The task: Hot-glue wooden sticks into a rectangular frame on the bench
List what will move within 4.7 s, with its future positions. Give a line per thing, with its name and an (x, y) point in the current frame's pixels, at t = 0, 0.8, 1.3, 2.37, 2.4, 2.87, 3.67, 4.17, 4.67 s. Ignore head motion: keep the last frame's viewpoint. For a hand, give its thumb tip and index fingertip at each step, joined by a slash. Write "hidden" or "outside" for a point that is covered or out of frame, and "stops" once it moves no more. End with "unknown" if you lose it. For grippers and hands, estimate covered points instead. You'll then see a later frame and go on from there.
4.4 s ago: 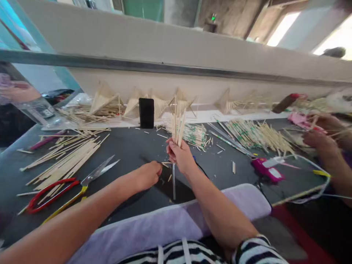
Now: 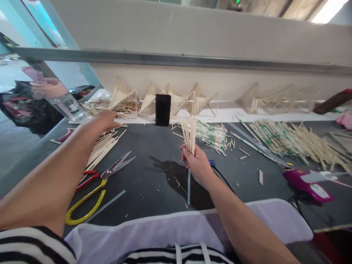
bundle of wooden sticks: hidden (166, 144) (172, 150) (165, 138) (167, 140) (177, 151) (172, 153) (166, 146) (161, 140)
single wooden stick: hidden hidden hidden hidden hidden hidden (188, 150) (125, 166) (106, 149)
left hand: (123, 126)/(123, 124) (170, 143)/(175, 148) (179, 159)/(181, 164) (173, 146)/(175, 151) (175, 149)/(176, 154) (187, 161)/(184, 166) (178, 161)/(182, 161) unknown

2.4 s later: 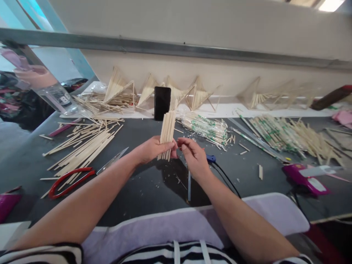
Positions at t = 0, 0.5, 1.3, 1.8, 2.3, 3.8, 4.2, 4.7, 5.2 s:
bundle of wooden sticks: (167, 136) (178, 146) (171, 149) (165, 142) (159, 136) (163, 163) (161, 145) (164, 145) (170, 144)
single wooden stick: hidden hidden (189, 146) (122, 163) (100, 145) hidden hidden hidden hidden
left hand: (176, 145)/(176, 150) (188, 156)/(184, 162) (178, 157)/(182, 157) unknown
right hand: (182, 146)/(178, 141) (181, 147)/(179, 154) (187, 141)/(182, 142) (123, 153)/(121, 152) (138, 168)/(127, 161) (102, 127)/(90, 126) (173, 129)/(172, 118) (182, 133)/(178, 134) (181, 134)/(181, 137)

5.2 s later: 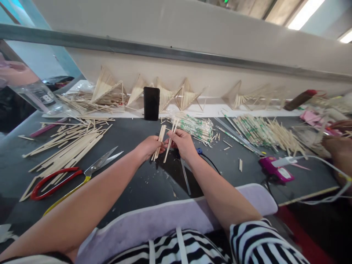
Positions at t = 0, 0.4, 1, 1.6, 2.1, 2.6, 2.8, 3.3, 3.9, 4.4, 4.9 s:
bundle of wooden sticks: (159, 142) (157, 151) stops
long translucent glue stick: hidden (96, 207) (96, 207) (96, 207) (96, 207) (95, 205) (92, 209) outside (106, 136) stops
lavender towel: (176, 217) (176, 217) (174, 213) (160, 217) (165, 217) (155, 234) (155, 233) (158, 233) (179, 212) stops
single wooden stick: (170, 141) (167, 148) (164, 150) (161, 155) (161, 154) (87, 260) (89, 255) (88, 257) (89, 239) (154, 117) (131, 112)
single wooden stick: (173, 132) (169, 140) (166, 145) (164, 149) (163, 149) (138, 186) (126, 204) (86, 263) (119, 184) (150, 113) (130, 114)
left hand: (168, 145)/(168, 144) (133, 135)/(138, 132) (92, 212)/(88, 212) (91, 194)/(92, 187) (69, 226)/(66, 228) (54, 243)/(57, 245) (47, 246)/(55, 241) outside (110, 125)/(110, 121) (148, 115)/(158, 116) (122, 97)/(125, 101)
right hand: (168, 132)/(169, 135) (163, 139)/(164, 140) (160, 144)/(161, 145) (158, 149)/(159, 149) (157, 150)/(157, 151) (108, 251)/(106, 253) (110, 245)/(108, 248) (107, 250)/(107, 250) (114, 227)/(115, 232) (149, 120)/(148, 131) (148, 125)/(143, 130)

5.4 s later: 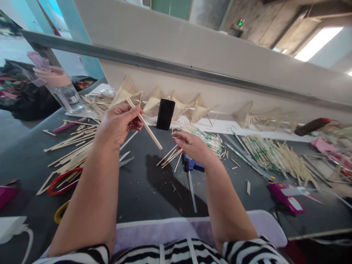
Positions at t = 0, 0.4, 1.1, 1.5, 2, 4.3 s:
single wooden stick: (145, 124) (143, 126) (157, 131) (157, 134) (156, 137) hidden
single wooden stick: (143, 125) (143, 127) (156, 134) (156, 136) (153, 138) (163, 173)
left hand: (142, 109)/(143, 113) (140, 108)/(141, 114) (158, 116)/(157, 122) (159, 119)/(161, 121) (156, 117)/(156, 121) unknown
right hand: (177, 142)/(171, 138) (177, 141)/(171, 140) (162, 151)/(167, 156) (161, 155)/(165, 157) (158, 150)/(159, 155) (178, 149)/(176, 144)

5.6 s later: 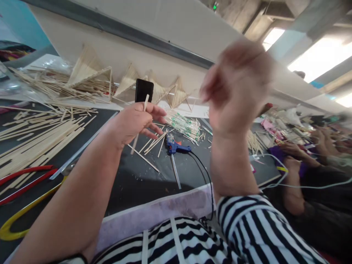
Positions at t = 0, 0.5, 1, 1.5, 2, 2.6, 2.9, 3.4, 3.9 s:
blue hot glue gun: (175, 147) (173, 145) (198, 126) (178, 137) (197, 136) (192, 72) (194, 89) (182, 98) (184, 104)
single wooden stick: (140, 125) (149, 125) (155, 125) (131, 116) (143, 141) (134, 128) (154, 139) (165, 144) (168, 146)
single wooden stick: (144, 158) (144, 158) (144, 158) (157, 147) (173, 140) stops
left hand: (154, 124)/(165, 115) (146, 141)/(149, 142) (152, 134)/(155, 132) (134, 124)/(137, 125) (161, 138)/(160, 137) (153, 119)/(154, 125) (177, 133)/(172, 140) (192, 128)/(191, 139) (192, 131)/(188, 145)
right hand: (226, 60)/(210, 58) (183, 151)/(176, 141) (185, 137)/(186, 130) (168, 147)/(168, 141) (189, 144)/(189, 139) (171, 78)/(172, 75) (179, 98)/(179, 93) (175, 111)/(176, 107) (178, 117)/(179, 112)

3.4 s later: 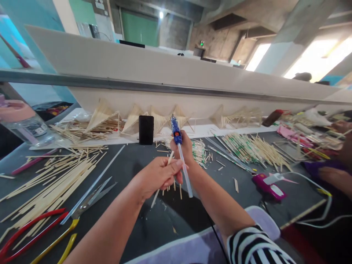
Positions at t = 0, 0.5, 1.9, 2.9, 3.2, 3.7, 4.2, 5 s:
blue hot glue gun: (176, 131) (179, 135) (182, 166) (171, 184) (170, 186) stops
single wooden stick: (162, 180) (166, 181) (142, 157) (139, 191) stops
left hand: (186, 161)/(188, 171) (188, 163)/(187, 177) (140, 163)/(144, 165) (144, 182)/(148, 183) (144, 182)/(148, 184) stops
right hand: (173, 141)/(173, 137) (177, 146)/(177, 140) (178, 171)/(177, 168) (167, 191)/(170, 193) (166, 193)/(168, 194) (167, 190)/(172, 194) (166, 191)/(172, 197) (168, 193)/(173, 198)

